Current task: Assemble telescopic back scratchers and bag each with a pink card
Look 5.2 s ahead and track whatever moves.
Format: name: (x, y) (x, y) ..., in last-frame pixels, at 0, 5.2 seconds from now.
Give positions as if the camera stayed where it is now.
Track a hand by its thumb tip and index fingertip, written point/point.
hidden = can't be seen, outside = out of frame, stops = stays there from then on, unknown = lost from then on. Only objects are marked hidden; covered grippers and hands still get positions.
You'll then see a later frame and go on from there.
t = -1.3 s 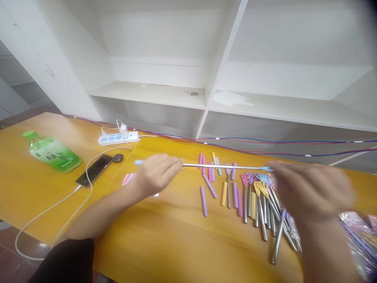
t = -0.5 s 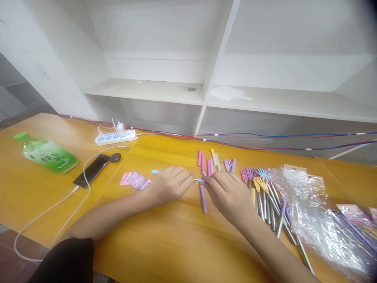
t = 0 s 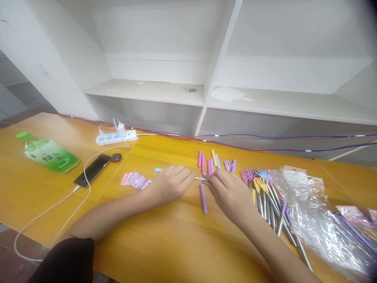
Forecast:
blue telescopic back scratcher: (197, 178) (203, 186)
left hand: (191, 178)/(191, 179) (195, 185)/(192, 181)

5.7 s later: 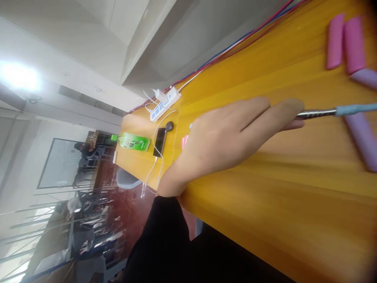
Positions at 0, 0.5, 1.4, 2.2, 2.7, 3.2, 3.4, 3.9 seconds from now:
blue telescopic back scratcher: (309, 114) (283, 112) (290, 108) hidden hidden hidden (292, 87) (287, 91)
left hand: (289, 126)/(274, 117) (283, 123)/(266, 117) (269, 121)/(272, 117) (148, 91)/(150, 87) (147, 93)/(150, 86) (165, 92)/(167, 85) (251, 97)/(256, 93) (268, 101)/(265, 103)

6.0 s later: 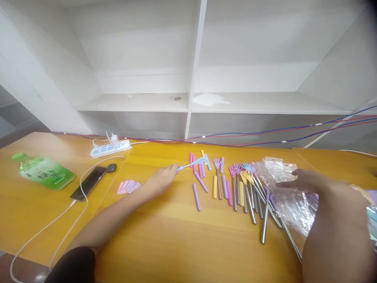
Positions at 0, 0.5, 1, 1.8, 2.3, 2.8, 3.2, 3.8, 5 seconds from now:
blue telescopic back scratcher: (181, 168) (182, 168) (187, 169) (195, 175) (194, 182) (198, 175) (198, 177) (188, 169) (165, 170)
clear plastic bag: hidden hidden (277, 171) (189, 162) (149, 142) (144, 148) (150, 149) (144, 147) (158, 166)
left hand: (177, 173)/(177, 171) (176, 173)/(177, 171) (186, 180)/(192, 181) (196, 194)/(195, 196) (175, 161)/(176, 162) (173, 160)/(174, 158) (174, 162)/(177, 162) (173, 161)/(173, 160) (191, 187)/(186, 179)

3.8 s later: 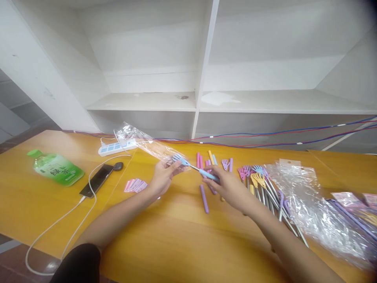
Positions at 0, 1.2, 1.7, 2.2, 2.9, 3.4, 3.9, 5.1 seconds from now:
blue telescopic back scratcher: (196, 169) (172, 170) (174, 165) (168, 159) (180, 162) (185, 166) (186, 164) (192, 167)
clear plastic bag: (152, 146) (166, 165) (169, 161) (166, 159) (178, 161) (182, 160) (184, 158) (190, 159)
left hand: (181, 161)/(181, 159) (200, 188)/(195, 179) (202, 195)/(203, 185) (188, 169)/(190, 172) (190, 172)/(187, 165) (192, 175)/(190, 161) (195, 179)/(193, 167) (198, 190)/(198, 177)
right hand: (204, 178)/(204, 172) (202, 186)/(197, 189) (199, 187)/(198, 189) (199, 190)/(197, 183) (198, 190)/(196, 188) (196, 190)/(195, 184) (195, 193)/(189, 192) (194, 188)/(194, 178)

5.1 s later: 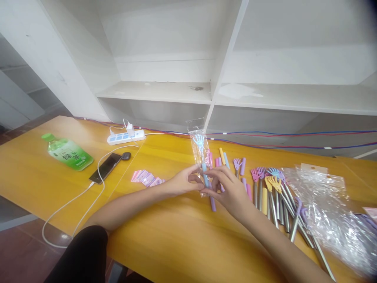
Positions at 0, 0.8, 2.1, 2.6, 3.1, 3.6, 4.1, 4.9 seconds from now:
blue telescopic back scratcher: (203, 163) (200, 159) (200, 159) (197, 157) (200, 162) (205, 170) (207, 184) (198, 189)
clear plastic bag: (201, 155) (198, 152) (198, 152) (195, 150) (199, 156) (204, 165) (206, 179) (199, 185)
pink card: hidden hidden hidden hidden hidden hidden (160, 187) (193, 173)
left hand: (209, 187)/(209, 174) (207, 183)/(209, 167) (205, 180)/(206, 168) (203, 178)/(203, 162) (206, 187)/(206, 170) (207, 195)/(211, 180) (165, 190)/(172, 180) (194, 173)/(192, 174)
right hand: (204, 185)/(205, 175) (200, 185)/(202, 185) (208, 175)/(209, 187) (215, 172)/(209, 177) (205, 179)/(206, 185) (211, 172)/(209, 175) (207, 174)/(212, 179) (198, 183)/(201, 184)

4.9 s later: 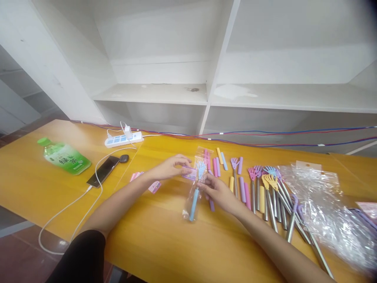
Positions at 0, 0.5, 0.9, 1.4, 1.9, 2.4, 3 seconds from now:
blue telescopic back scratcher: (197, 190) (195, 201) (196, 202) (196, 212) (185, 229) (181, 228) (181, 226)
clear plastic bag: (197, 186) (195, 195) (196, 197) (196, 207) (187, 221) (184, 219) (182, 216)
pink card: (190, 174) (198, 178) (201, 165) (206, 173) (209, 178) (212, 175) (213, 169)
left hand: (192, 174)/(190, 175) (203, 177)/(201, 179) (200, 173)/(198, 154) (205, 186)/(206, 167) (205, 177)/(202, 180) (201, 171)/(192, 174) (199, 167)/(192, 172)
right hand: (196, 183)/(199, 185) (203, 180)/(203, 175) (212, 177)/(208, 174) (214, 181)/(208, 178) (211, 182)/(207, 177) (221, 177)/(214, 176) (216, 175)/(220, 170)

